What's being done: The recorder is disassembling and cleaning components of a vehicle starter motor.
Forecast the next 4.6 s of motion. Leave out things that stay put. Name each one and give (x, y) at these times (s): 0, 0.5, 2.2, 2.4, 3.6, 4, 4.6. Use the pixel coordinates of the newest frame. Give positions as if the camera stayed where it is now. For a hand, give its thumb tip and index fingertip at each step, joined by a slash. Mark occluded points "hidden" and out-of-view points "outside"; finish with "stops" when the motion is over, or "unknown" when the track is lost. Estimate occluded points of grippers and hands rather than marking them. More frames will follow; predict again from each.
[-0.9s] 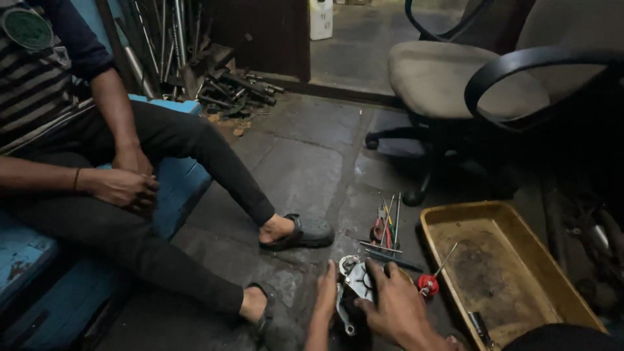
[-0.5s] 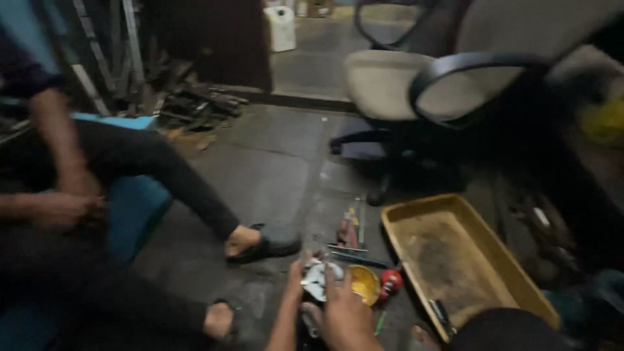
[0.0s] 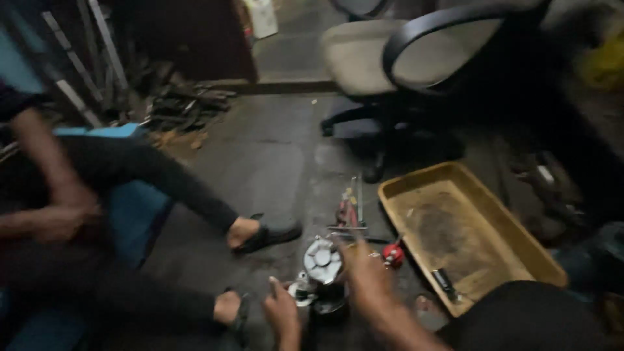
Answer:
black cylindrical starter solenoid: (444, 282) (444, 282) (452, 266) (467, 270) (263, 228) (266, 233) (226, 224)
left hand: (274, 279)/(290, 287) (306, 292)/(307, 288) (242, 299)/(240, 278) (283, 256)/(274, 235) (318, 235)/(298, 208) (312, 250)/(292, 219) (300, 234)/(277, 212)
right hand: (355, 275)/(340, 246) (346, 296)/(352, 278) (452, 286)/(448, 273) (468, 288)/(469, 270) (403, 264)/(405, 257) (391, 265)/(383, 267) unknown

